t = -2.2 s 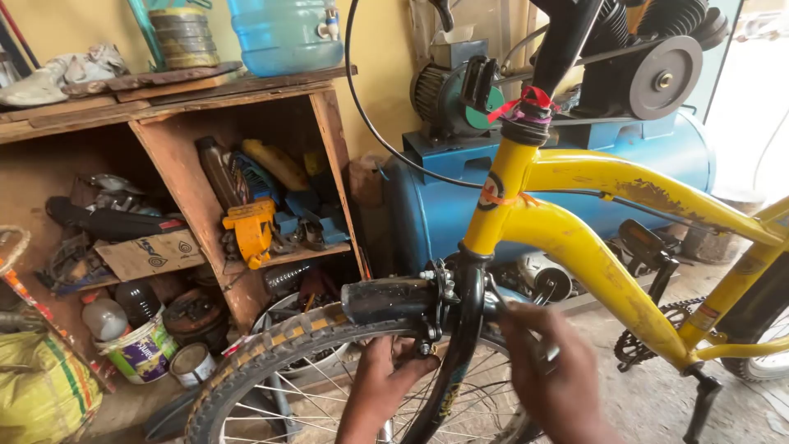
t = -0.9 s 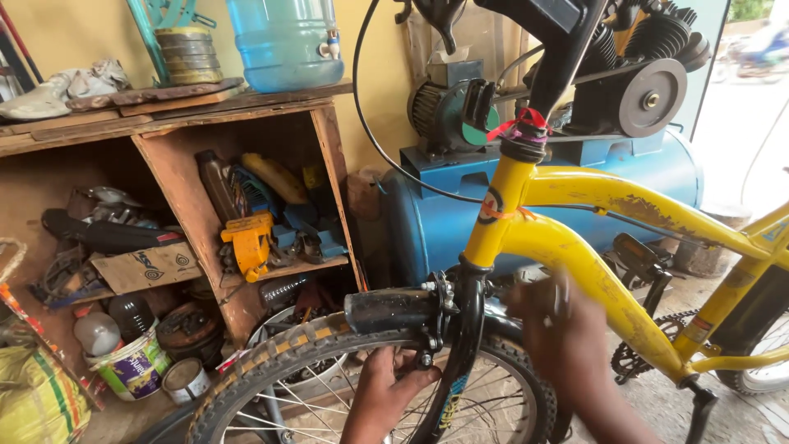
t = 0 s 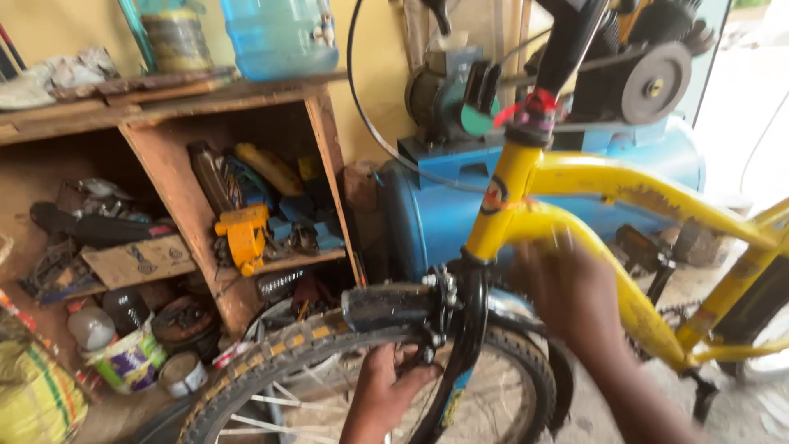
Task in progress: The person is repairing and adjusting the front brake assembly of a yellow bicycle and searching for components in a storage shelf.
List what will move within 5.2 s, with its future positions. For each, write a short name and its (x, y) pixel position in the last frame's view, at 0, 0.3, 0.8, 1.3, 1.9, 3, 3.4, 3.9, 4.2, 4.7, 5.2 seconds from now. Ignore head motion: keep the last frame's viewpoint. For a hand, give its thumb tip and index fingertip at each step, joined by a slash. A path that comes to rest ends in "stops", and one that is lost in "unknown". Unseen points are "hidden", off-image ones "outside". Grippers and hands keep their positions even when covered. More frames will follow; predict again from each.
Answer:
small silver wrench: (557, 318) (558, 326) (529, 329) (566, 324) hidden (526, 332) (547, 245) (430, 231) (434, 234) (431, 317) (448, 255)
yellow bicycle: (555, 232) (553, 238) (561, 236) (566, 238) (557, 221) (562, 235) (549, 219) (576, 227) (577, 229) (567, 236) (580, 231)
left hand: (436, 370)/(420, 340) (441, 370)/(427, 351) (443, 371)/(425, 348) (447, 371)/(430, 349) (444, 367)/(426, 345) (446, 369)/(431, 347) (442, 366)/(426, 341) (454, 374)/(433, 345) (452, 372)/(435, 349) (445, 369)/(431, 351) (452, 374)/(435, 353)
right hand: (523, 257)/(525, 260) (534, 299)/(544, 303) (516, 334)/(528, 323) (545, 301)/(551, 297) (558, 243)/(556, 250) (519, 327)/(526, 321) (532, 246)/(531, 254) (418, 224)/(424, 177) (423, 227)/(430, 187) (419, 375)/(426, 352) (445, 242)/(452, 231)

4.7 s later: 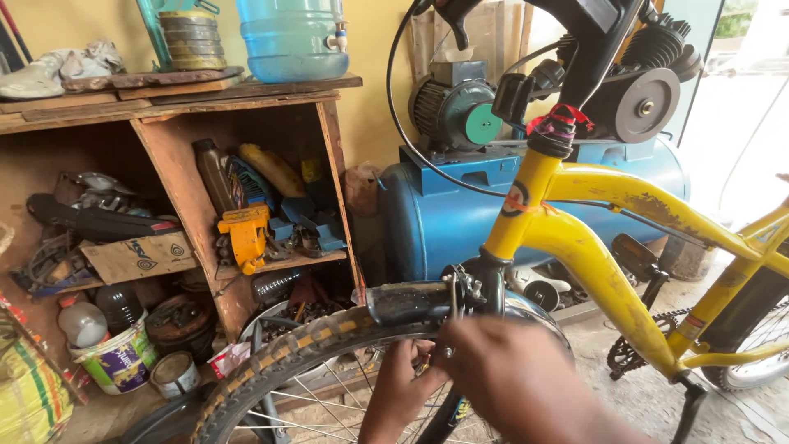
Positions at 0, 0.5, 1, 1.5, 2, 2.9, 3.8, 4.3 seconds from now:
small silver wrench: (452, 311) (471, 252) (510, 297) (472, 246) (462, 299) hidden (483, 261) (453, 313)
right hand: (442, 364)/(448, 343) (470, 240)/(474, 230) (479, 286)/(482, 276) (469, 232)/(473, 232) (445, 316)/(446, 301) (457, 312)/(466, 297) (478, 251)/(485, 246) (444, 360)/(450, 338)

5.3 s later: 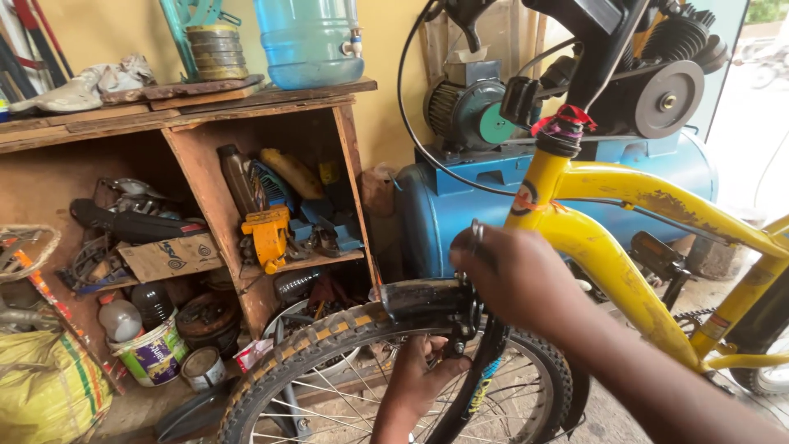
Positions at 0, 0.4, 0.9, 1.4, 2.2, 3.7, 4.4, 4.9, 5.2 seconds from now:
small silver wrench: (475, 247) (471, 269) (595, 315) (541, 330) (552, 322) (469, 368) (464, 367) (483, 365) (462, 359)
yellow bicycle: (582, 242) (583, 239) (580, 248) (588, 256) (580, 247) (570, 242) (567, 249) (556, 244) (562, 248)
left hand: (470, 361)/(448, 336) (469, 359)/(445, 339) (456, 367)/(443, 341) (468, 366)/(447, 325) (461, 367)/(447, 330) (438, 334)/(445, 333) (451, 343)/(459, 359) (437, 338)/(440, 345) (434, 355)/(444, 347)
right hand: (459, 253)/(478, 267) (463, 280)/(462, 268) (575, 306)/(571, 299) (538, 341)/(542, 325) (543, 318)/(543, 312) (472, 385)/(463, 385) (465, 388)/(448, 389) (475, 366)/(484, 350) (469, 361)/(471, 344)

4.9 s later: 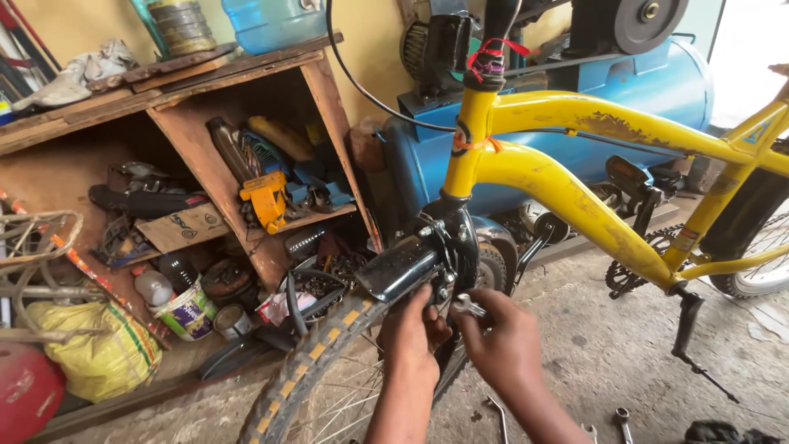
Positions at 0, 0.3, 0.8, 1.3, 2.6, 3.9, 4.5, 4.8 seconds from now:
small silver wrench: (470, 308) (449, 305) (452, 324) (438, 321) (476, 308) (465, 296) (472, 285) (471, 289)
left hand: (426, 287)/(430, 293) (423, 303)/(434, 295) (414, 293)/(437, 287) (418, 293)/(440, 283) (428, 282)/(435, 272) (430, 284)/(439, 275) (436, 280)/(436, 268) (439, 280)/(441, 270)
right hand: (461, 310)/(471, 294) (455, 306)/(457, 290) (450, 299)/(456, 292) (446, 299)/(448, 296) (497, 311)/(490, 303) (482, 298)/(478, 305) (496, 286)/(486, 276) (483, 300)/(471, 284)

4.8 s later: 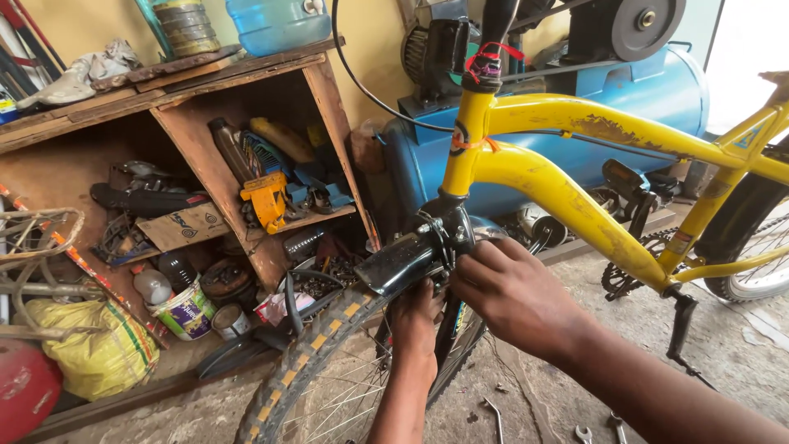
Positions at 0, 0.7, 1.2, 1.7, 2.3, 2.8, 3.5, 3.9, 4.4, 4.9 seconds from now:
small silver wrench: (458, 289) (456, 296) (509, 266) (479, 210) (542, 211) (330, 250) (360, 246) (342, 274) stops
yellow bicycle: (540, 180) (548, 174) (521, 190) (514, 174) (493, 175) (437, 165) (438, 222) (431, 191) (419, 196) (429, 188)
left hand: (427, 280)/(430, 270) (431, 279)/(438, 270) (359, 352)/(326, 310) (372, 395)/(340, 384) (396, 284)/(405, 265) (371, 285)/(384, 267) (373, 283)/(384, 266) (373, 283)/(383, 279) (365, 284)/(375, 274) (375, 290)/(378, 297)
right hand: (469, 300)/(458, 284) (471, 303)/(466, 314) (503, 289)/(486, 286) (477, 233)/(462, 237) (567, 225)/(578, 202) (329, 240)/(337, 225) (359, 227)/(359, 224) (342, 258)/(338, 258) (353, 262)/(353, 260) (349, 257)/(328, 260)

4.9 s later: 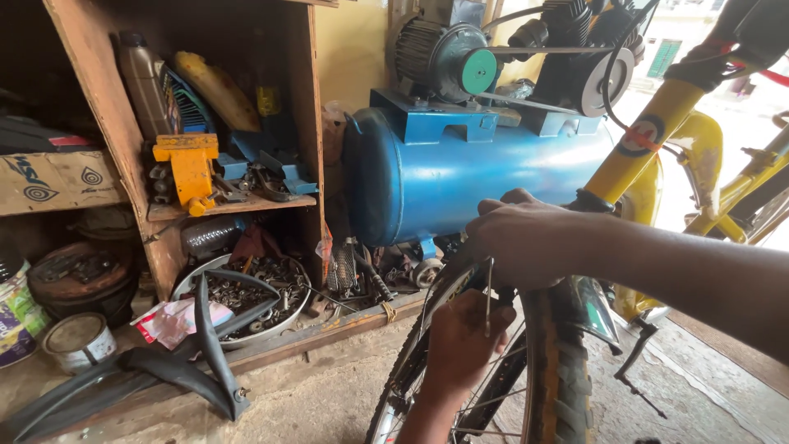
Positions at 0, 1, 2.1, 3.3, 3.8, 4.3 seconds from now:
small silver wrench: (488, 296) (489, 252) (492, 303) (500, 249) (526, 256) (526, 264)
yellow bicycle: (641, 197) (635, 177) (647, 193) (656, 223) (659, 149) (655, 156)
left hand: (514, 312)/(507, 321) (517, 313)/(503, 254) (529, 317)/(528, 281) (535, 304)/(536, 276) (538, 301)/(534, 274) (540, 301)/(534, 271)
right hand: (502, 268)/(448, 269) (487, 252)/(471, 232) (518, 281)/(515, 275) (521, 228)/(504, 224) (540, 237)/(521, 227) (557, 248)/(531, 248)

